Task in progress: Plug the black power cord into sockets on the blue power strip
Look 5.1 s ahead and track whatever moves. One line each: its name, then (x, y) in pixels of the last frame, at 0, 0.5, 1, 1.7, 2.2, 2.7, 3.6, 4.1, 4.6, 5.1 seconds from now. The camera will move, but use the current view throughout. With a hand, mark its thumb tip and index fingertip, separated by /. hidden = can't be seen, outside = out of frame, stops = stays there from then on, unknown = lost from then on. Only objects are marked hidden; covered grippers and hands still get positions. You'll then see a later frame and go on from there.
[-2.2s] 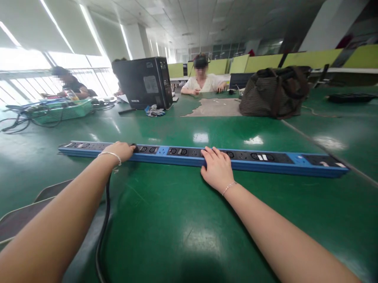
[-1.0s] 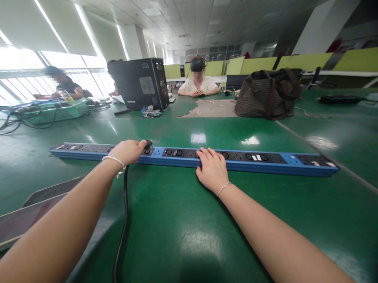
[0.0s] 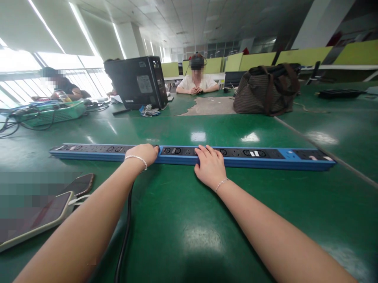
black power cord with plug: (129, 211) (129, 215) (130, 217) (132, 228) (134, 227) (142, 221) (158, 210) (161, 210) (164, 204) (164, 203)
right hand: (198, 163)/(195, 150) (198, 163)/(195, 150) (198, 163)/(195, 150) (198, 163)/(195, 150) (198, 163)/(195, 150) (198, 163)/(195, 150) (197, 162)/(195, 150) (195, 162)/(191, 145) (198, 159)/(185, 144) (197, 160)/(185, 142)

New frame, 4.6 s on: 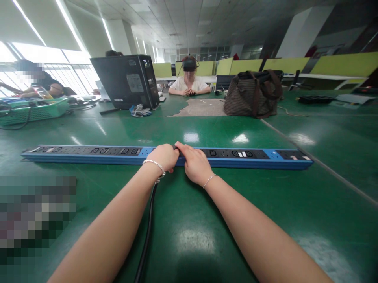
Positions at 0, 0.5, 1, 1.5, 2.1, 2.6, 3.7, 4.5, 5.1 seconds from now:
black power cord with plug: (152, 208) (152, 206) (152, 207) (154, 206) (157, 207) (158, 203) (162, 208) (162, 204) (161, 204)
right hand: (188, 159)/(175, 145) (187, 161)/(175, 143) (187, 160)/(176, 143) (188, 158)/(178, 144) (188, 160)/(178, 146) (179, 147)/(170, 160) (178, 150)/(172, 158) (179, 149)/(172, 159) (175, 151)/(171, 159)

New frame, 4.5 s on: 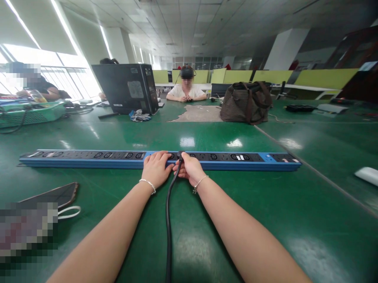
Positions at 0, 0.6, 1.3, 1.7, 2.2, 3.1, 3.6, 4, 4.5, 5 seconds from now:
black power cord with plug: (168, 206) (167, 206) (177, 197) (240, 206) (240, 212) (237, 213) (239, 214) (239, 215) (237, 214) (236, 213)
right hand: (183, 153)/(176, 162) (179, 155)/(176, 163) (186, 131)/(182, 144) (232, 145)/(231, 151) (230, 150)/(230, 157) (227, 154)/(227, 160) stops

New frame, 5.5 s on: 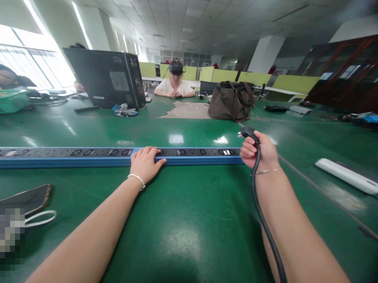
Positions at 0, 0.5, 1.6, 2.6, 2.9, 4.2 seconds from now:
black power cord with plug: (255, 198) (265, 205) (266, 207) (261, 205) (262, 204) (278, 206)
right hand: (251, 132)/(254, 143) (249, 148)/(253, 154) (245, 150)/(249, 156) (245, 150)/(249, 157) (245, 150)/(248, 156) (259, 149)/(264, 155)

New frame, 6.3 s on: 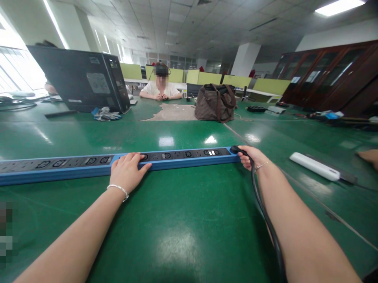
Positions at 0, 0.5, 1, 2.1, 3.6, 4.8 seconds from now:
black power cord with plug: (260, 204) (254, 205) (260, 198) (248, 202) (249, 206) (242, 204)
right hand: (238, 148)/(241, 154) (238, 148)/(241, 155) (262, 131)/(262, 144) (231, 146)/(232, 151) (229, 149)/(231, 155) (230, 148)/(231, 155)

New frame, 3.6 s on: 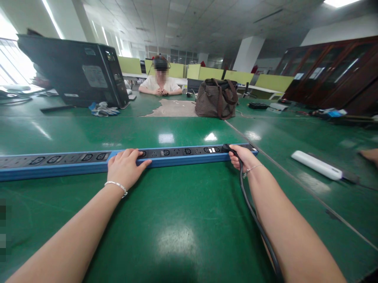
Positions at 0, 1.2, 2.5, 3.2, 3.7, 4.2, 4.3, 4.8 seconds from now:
black power cord with plug: (249, 204) (242, 202) (220, 201) (226, 199) (219, 200) (216, 203) (218, 203) (214, 202)
right hand: (230, 147)/(232, 153) (231, 145)/(232, 153) (203, 144)/(202, 151) (205, 145)/(206, 151) (202, 146)/(202, 153) (200, 148)/(201, 155) stops

